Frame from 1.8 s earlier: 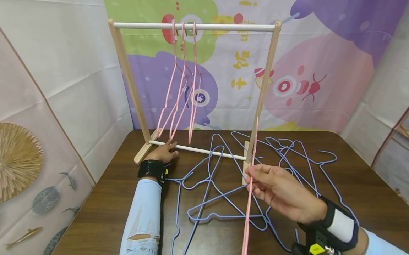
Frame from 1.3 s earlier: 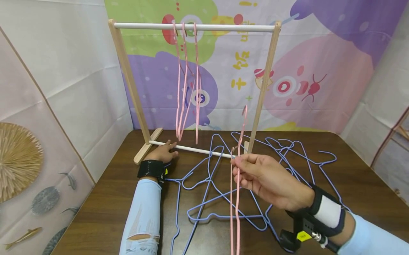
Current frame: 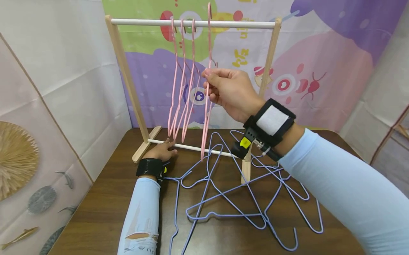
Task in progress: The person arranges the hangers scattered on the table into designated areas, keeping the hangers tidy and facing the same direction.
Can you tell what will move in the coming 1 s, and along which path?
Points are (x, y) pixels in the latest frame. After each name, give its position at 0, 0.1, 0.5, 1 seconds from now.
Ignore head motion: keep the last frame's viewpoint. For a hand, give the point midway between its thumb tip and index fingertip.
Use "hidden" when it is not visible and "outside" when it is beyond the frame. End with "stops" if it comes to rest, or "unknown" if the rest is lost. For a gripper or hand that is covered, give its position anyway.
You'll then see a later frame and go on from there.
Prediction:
pink hanger: (208, 101) (208, 98) (208, 94) (201, 96)

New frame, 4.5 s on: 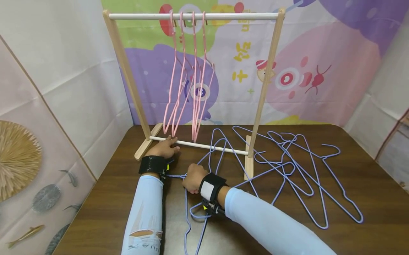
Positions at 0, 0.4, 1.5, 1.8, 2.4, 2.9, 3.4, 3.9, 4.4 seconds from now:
blue hanger: (197, 192) (204, 195) (203, 182) (204, 179) (216, 161) (228, 133) (237, 111) (250, 95) (258, 92)
right hand: (188, 184) (191, 184) (197, 163) (201, 161) (216, 140) (229, 106) (237, 80) (250, 64) (255, 68)

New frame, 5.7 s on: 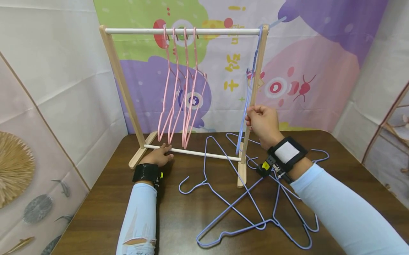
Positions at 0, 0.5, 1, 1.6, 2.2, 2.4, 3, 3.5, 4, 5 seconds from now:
blue hanger: (224, 184) (224, 184) (224, 184) (224, 184) (221, 184) (221, 182) (217, 178) (210, 174) (205, 163) (210, 138)
right hand: (243, 111) (229, 136) (216, 154) (208, 179) (207, 185) (207, 181) (204, 166) (205, 155) (202, 143) (210, 114)

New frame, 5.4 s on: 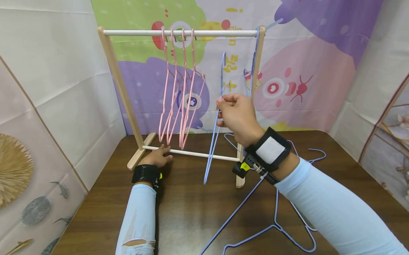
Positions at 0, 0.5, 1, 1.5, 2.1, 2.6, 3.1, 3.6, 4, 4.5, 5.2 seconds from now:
blue hanger: (217, 124) (227, 110) (234, 101) (242, 94) (242, 99) (241, 100) (246, 100) stops
right hand: (216, 100) (224, 88) (230, 78) (238, 69) (238, 77) (240, 79) (252, 86) (261, 107) (266, 120) (273, 138) (279, 158)

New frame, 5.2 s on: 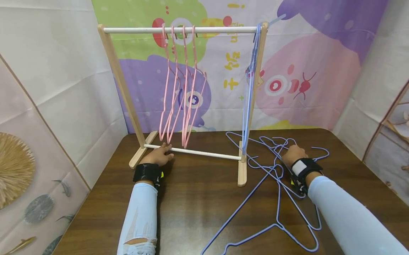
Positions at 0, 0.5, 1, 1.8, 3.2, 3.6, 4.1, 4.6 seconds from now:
blue hanger: (270, 155) (271, 156) (272, 155) (266, 155) (251, 161) (245, 168) stops
right hand: (281, 157) (282, 163) (279, 162) (265, 156) (249, 157) (241, 159) stops

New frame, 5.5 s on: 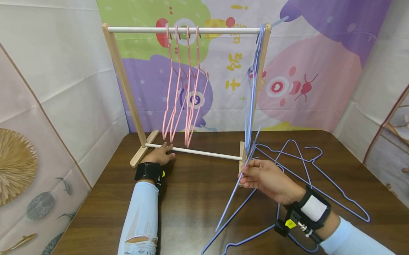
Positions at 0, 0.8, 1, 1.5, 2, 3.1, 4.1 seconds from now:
blue hanger: (239, 181) (223, 193) (221, 191) (212, 187) (197, 177) (217, 135) (243, 88)
right hand: (237, 169) (219, 178) (215, 178) (203, 173) (195, 166) (214, 119) (236, 73)

